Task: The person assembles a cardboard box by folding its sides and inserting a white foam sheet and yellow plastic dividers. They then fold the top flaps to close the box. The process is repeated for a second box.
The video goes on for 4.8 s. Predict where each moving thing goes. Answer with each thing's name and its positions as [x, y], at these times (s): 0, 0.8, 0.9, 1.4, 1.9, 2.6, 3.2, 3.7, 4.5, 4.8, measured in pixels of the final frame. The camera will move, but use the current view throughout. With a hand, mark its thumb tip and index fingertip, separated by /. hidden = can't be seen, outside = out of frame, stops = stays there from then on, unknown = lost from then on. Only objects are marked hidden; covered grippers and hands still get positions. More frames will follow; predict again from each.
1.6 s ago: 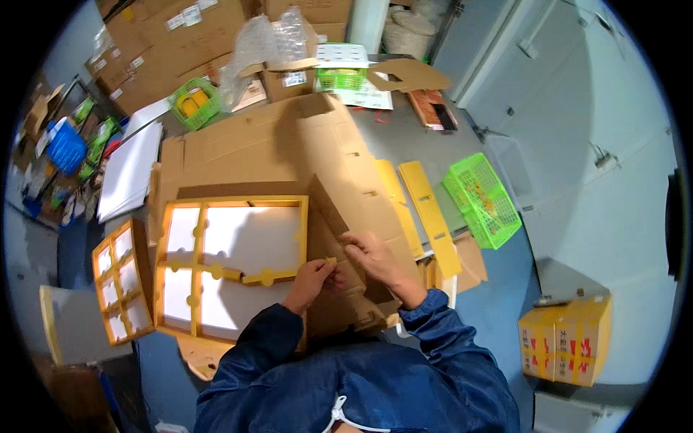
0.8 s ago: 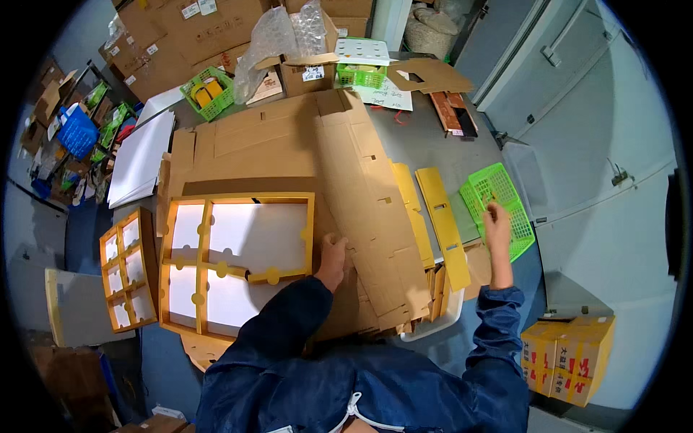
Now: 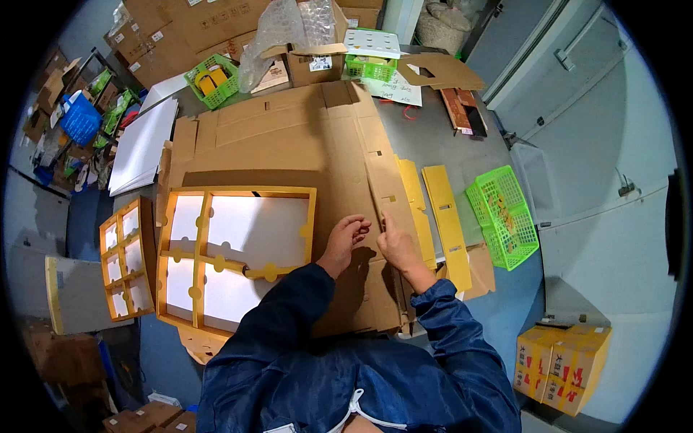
yellow divider strip: hidden [346, 242] [342, 254] [300, 267] [255, 265] [270, 318] [278, 341] [255, 324] [300, 317] [301, 318]
left hand: [356, 222]/[359, 218] [326, 238]/[334, 230] [323, 246]/[329, 236] [252, 240]/[270, 232] [201, 252]/[213, 240] [272, 334]/[265, 330] [275, 348]/[264, 343] [227, 346]/[220, 324] [287, 332]/[275, 310] [291, 334]/[280, 315]
right hand: [383, 238]/[388, 215] [346, 264]/[356, 242] [340, 276]/[347, 260] [330, 305]/[335, 267] [319, 298]/[327, 291] [283, 328]/[289, 310] [286, 352]/[296, 332] [309, 314]/[318, 298] [298, 323]/[294, 304] [306, 331]/[303, 312]

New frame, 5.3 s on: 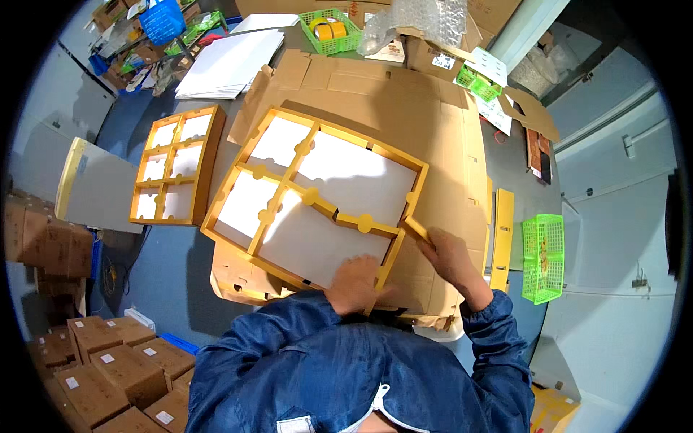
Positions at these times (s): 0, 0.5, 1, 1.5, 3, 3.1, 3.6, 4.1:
yellow compartment box with white lining: [316, 204] [352, 192] [387, 215] [386, 217] [383, 216] [383, 215] [377, 216] [376, 215]
yellow divider strip: [424, 236] [413, 225] [354, 236] [358, 242] [373, 238] stops
left hand: [389, 279]/[375, 258] [337, 296]/[346, 286] [305, 241]/[295, 230] [316, 233]/[316, 213] [377, 256]/[369, 250] stops
right hand: [418, 244]/[430, 243] [410, 231]/[420, 231] [332, 232]/[337, 231] [328, 229]/[334, 217] [388, 249]/[396, 256] [387, 248]/[394, 254] [385, 250]/[388, 254] [385, 247]/[387, 242]

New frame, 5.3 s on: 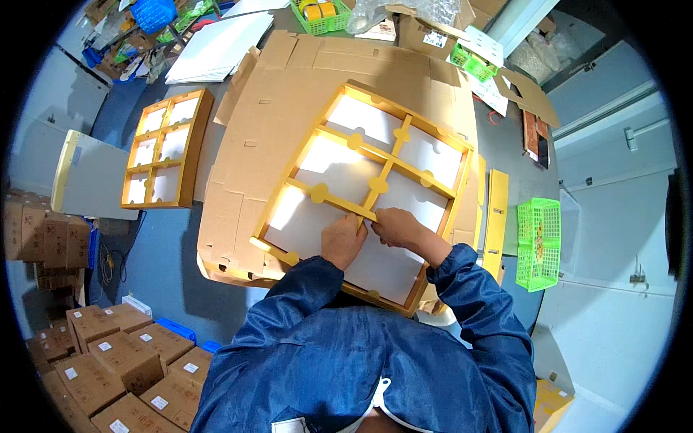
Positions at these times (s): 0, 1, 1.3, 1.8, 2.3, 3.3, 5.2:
yellow compartment box with white lining: [372, 192] [372, 190] [374, 187] [373, 180] [407, 155] [372, 201] [374, 193]
yellow divider strip: [363, 212] [356, 214] [358, 218] [359, 208] [371, 156] [405, 202] [407, 195]
left hand: [363, 225]/[354, 224] [410, 239]/[410, 238] [416, 237]/[415, 235] [421, 219]/[420, 217] [357, 188]/[355, 180] [392, 201]/[394, 200] [396, 199]/[398, 192]
right hand: [373, 221]/[381, 224] [415, 269]/[423, 267] [424, 260]/[431, 257] [430, 245]/[435, 240] [460, 161]/[463, 160] [400, 211]/[408, 215] [412, 202]/[410, 189]

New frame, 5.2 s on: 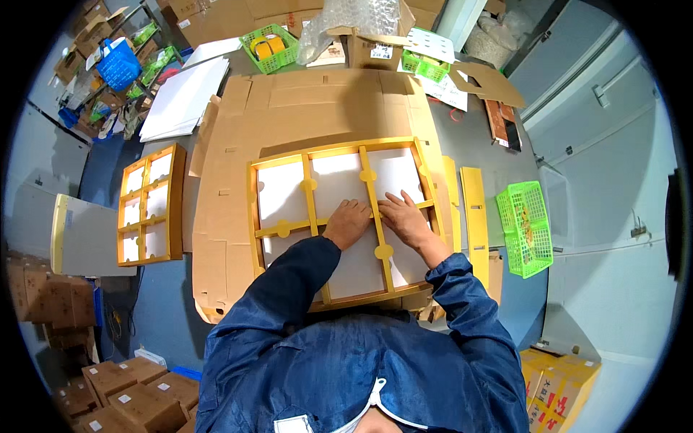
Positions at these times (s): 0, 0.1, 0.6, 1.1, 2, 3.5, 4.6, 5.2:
yellow compartment box with white lining: [344, 219] [344, 219] [344, 219] [346, 222] [215, 189] [137, 198] stops
brown and yellow folding cardboard box blank: [323, 135] [323, 135] [323, 135] [323, 135] [323, 135] [318, 186] [294, 186] [287, 188]
left hand: [367, 219]/[368, 213] [367, 218]/[368, 211] [368, 220]/[367, 214] [309, 232]/[299, 208] [190, 295]/[189, 281] [226, 220]/[212, 215] [261, 190]/[246, 180] [237, 183]/[247, 183]
right hand: [384, 220]/[379, 207] [384, 217]/[380, 205] [380, 237]/[381, 226] [436, 237]/[446, 217] [382, 190]/[378, 166] [446, 207]/[454, 207] [381, 188]/[398, 173] [367, 202]/[389, 181]

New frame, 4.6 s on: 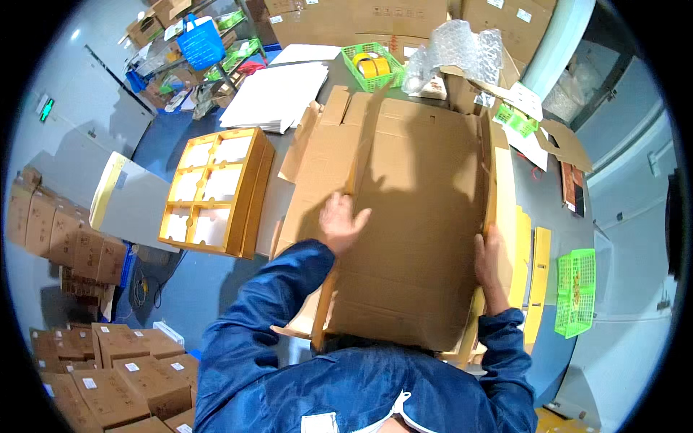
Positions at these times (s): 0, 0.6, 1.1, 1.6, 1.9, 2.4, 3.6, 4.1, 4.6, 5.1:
brown and yellow folding cardboard box blank: [412, 222] [402, 224] [414, 227] [416, 228] [416, 231] [416, 232] [415, 231] [417, 231] [419, 232] [414, 251]
left hand: [362, 213]/[347, 199] [342, 201]/[348, 202] [356, 223]/[339, 209] [319, 281]/[341, 273] [331, 284]/[355, 280] [366, 287]/[367, 282] [378, 293]/[377, 283] [383, 290]/[382, 279] [414, 292]/[416, 285] [398, 336]/[408, 335]
right hand: [475, 236]/[490, 224] [456, 245]/[478, 229] [475, 251]/[490, 234] [483, 301]/[472, 281] [462, 325]/[450, 312] [437, 296]/[442, 290] [431, 313]/[430, 308] [422, 304]/[423, 300] [422, 333]/[419, 310] [416, 347]/[417, 340]

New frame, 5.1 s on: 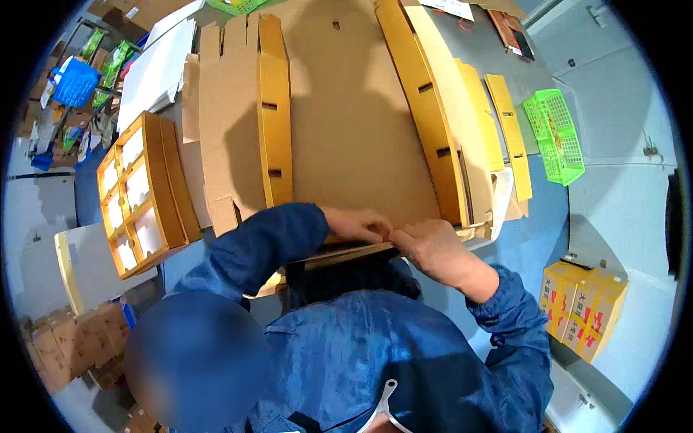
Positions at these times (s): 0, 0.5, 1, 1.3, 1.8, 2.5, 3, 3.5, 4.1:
brown and yellow folding cardboard box blank: [352, 141] [336, 93] [339, 98] [337, 95] [325, 102] [351, 109] [380, 99] [356, 114] [356, 101]
left hand: [380, 243]/[391, 237] [300, 199]/[300, 166] [297, 199]/[304, 179] [278, 190]/[279, 184] [356, 223]/[361, 189] [240, 157]/[268, 140] [288, 155]/[305, 148] [312, 236]/[307, 231] [332, 184]/[329, 178]
right hand: [404, 249]/[401, 240] [366, 159]/[366, 151] [418, 184]/[410, 165] [428, 179]/[427, 175] [450, 117]/[443, 108] [420, 178]/[411, 170] [449, 200]/[448, 202] [443, 196]/[445, 197] [403, 173]/[410, 171]

